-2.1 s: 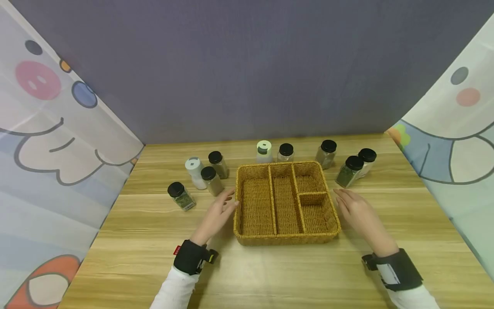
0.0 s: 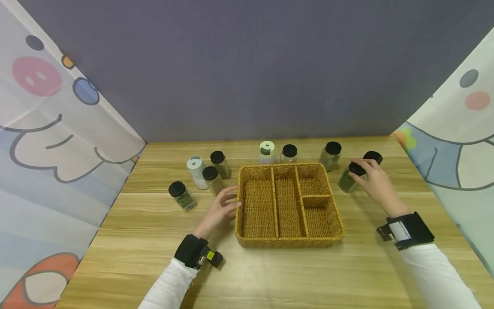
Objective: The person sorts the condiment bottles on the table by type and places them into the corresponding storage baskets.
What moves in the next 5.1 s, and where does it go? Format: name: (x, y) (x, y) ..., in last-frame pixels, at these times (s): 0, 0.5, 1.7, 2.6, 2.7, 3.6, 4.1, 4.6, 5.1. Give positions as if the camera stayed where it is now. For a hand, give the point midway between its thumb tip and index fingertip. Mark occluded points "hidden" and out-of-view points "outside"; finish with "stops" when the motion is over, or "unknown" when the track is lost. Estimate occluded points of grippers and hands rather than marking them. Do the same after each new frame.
black-lidded jar of green herbs: (352, 177) (351, 177) (346, 160) (322, 165) (320, 165) (312, 172) stops
right hand: (356, 168) (356, 168) (350, 150) (323, 156) (321, 158) (312, 168) stops

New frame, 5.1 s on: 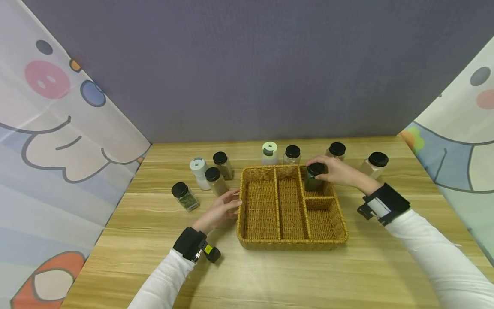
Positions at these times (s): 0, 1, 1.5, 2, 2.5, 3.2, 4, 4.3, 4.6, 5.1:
black-lidded jar of beige powder: (374, 166) (374, 166) (374, 166) (374, 166) (374, 166) (368, 168) (365, 169) stops
right hand: (314, 172) (322, 166) (347, 155) (372, 151) (375, 155) (376, 157) (374, 161) (374, 161) (373, 162) (370, 163)

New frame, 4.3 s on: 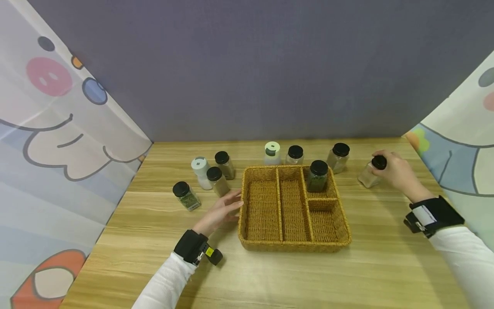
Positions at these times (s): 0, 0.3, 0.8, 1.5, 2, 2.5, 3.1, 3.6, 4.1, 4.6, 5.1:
black-lidded jar of beige powder: (372, 172) (372, 171) (370, 172) (364, 170) (357, 173) (351, 180) (342, 195) (336, 201) (331, 206) (329, 209) (328, 211)
right hand: (379, 162) (377, 163) (375, 164) (366, 164) (360, 169) (353, 178) (342, 195) (335, 202) (332, 207) (329, 211) (327, 212)

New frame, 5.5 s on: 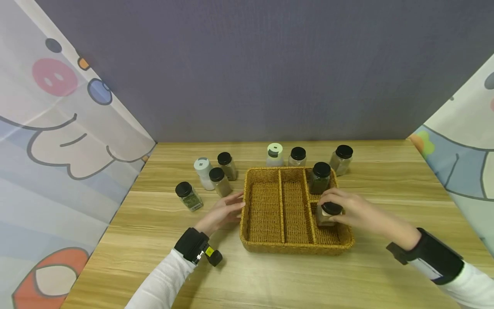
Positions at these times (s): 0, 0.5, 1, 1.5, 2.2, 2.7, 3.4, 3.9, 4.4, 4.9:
right hand: (327, 216) (326, 217) (326, 218) (328, 218) (331, 212) (339, 183) (343, 150) (344, 146) (339, 149) (340, 152)

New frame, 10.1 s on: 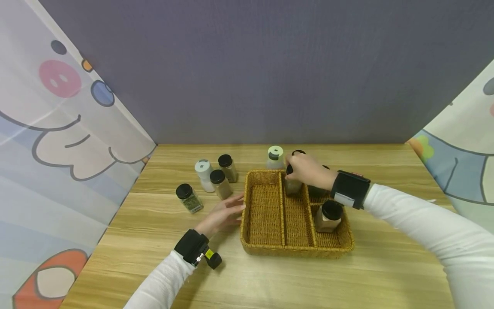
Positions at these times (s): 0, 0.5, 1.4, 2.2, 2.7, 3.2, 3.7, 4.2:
right hand: (287, 174) (287, 177) (287, 178) (291, 157) (296, 151) (293, 155) stops

